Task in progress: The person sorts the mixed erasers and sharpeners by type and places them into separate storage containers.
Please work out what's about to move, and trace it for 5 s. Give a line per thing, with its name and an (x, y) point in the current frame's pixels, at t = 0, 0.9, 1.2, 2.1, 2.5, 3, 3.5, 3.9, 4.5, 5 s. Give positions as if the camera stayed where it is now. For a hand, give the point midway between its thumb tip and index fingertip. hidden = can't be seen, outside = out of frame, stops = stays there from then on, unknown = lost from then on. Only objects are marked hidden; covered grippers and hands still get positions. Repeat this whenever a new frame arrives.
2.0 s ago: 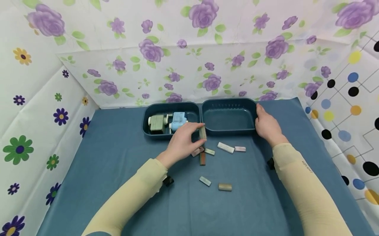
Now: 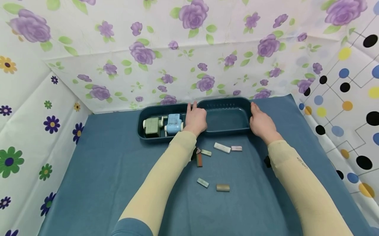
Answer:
left hand: (202, 123) (202, 113) (200, 119) (201, 161) (200, 176) (202, 182) (203, 184) (202, 182) (205, 182) (203, 177)

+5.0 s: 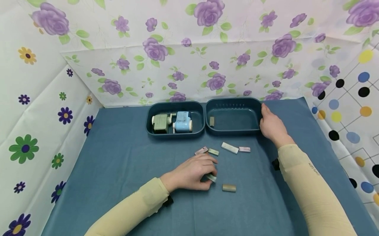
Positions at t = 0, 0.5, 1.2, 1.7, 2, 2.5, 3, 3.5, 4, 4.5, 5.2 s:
pale blue-green eraser: (211, 178) (209, 176) (212, 158) (215, 143) (216, 136) (217, 127) (220, 123) (219, 121) (220, 122) (219, 125) (218, 125)
left hand: (211, 177) (209, 175) (210, 158) (214, 143) (215, 137) (216, 127) (218, 123) stops

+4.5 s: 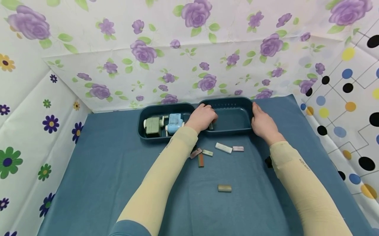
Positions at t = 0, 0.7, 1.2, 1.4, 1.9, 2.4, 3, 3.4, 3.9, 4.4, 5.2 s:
left hand: (210, 122) (210, 120) (210, 119) (209, 118) (211, 117) (213, 138) (222, 176) (224, 189) (223, 188) (224, 189) (222, 187)

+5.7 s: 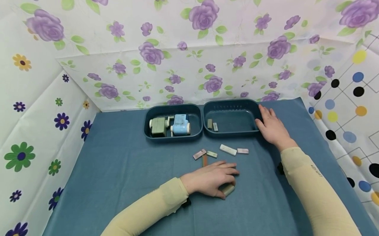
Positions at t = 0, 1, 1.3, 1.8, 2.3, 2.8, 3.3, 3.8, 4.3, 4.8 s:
tan-brown eraser: (228, 189) (228, 175) (225, 172) (222, 166) (224, 150) (223, 131) (222, 121) (221, 122) hidden hidden
left hand: (227, 190) (226, 175) (222, 172) (221, 167) (222, 150) (222, 131) (222, 121) stops

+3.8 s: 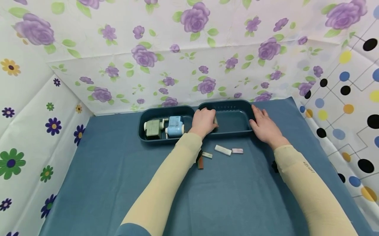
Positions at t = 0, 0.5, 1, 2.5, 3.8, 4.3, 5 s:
left hand: (214, 122) (214, 122) (214, 120) (208, 119) (198, 159) stops

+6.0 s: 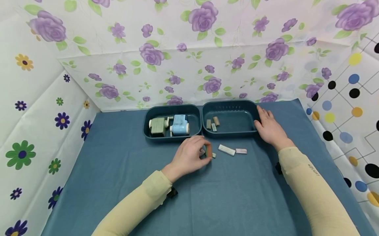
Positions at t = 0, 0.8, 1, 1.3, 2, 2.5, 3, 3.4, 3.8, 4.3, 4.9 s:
reddish-brown eraser: (209, 151) (210, 149) (210, 147) (210, 140) (213, 126) (217, 121) (222, 122) (223, 125) (224, 125) stops
left hand: (208, 150) (208, 148) (209, 147) (209, 140) (212, 128) (216, 123) (221, 124) (221, 128) (222, 127) (221, 126) (222, 124)

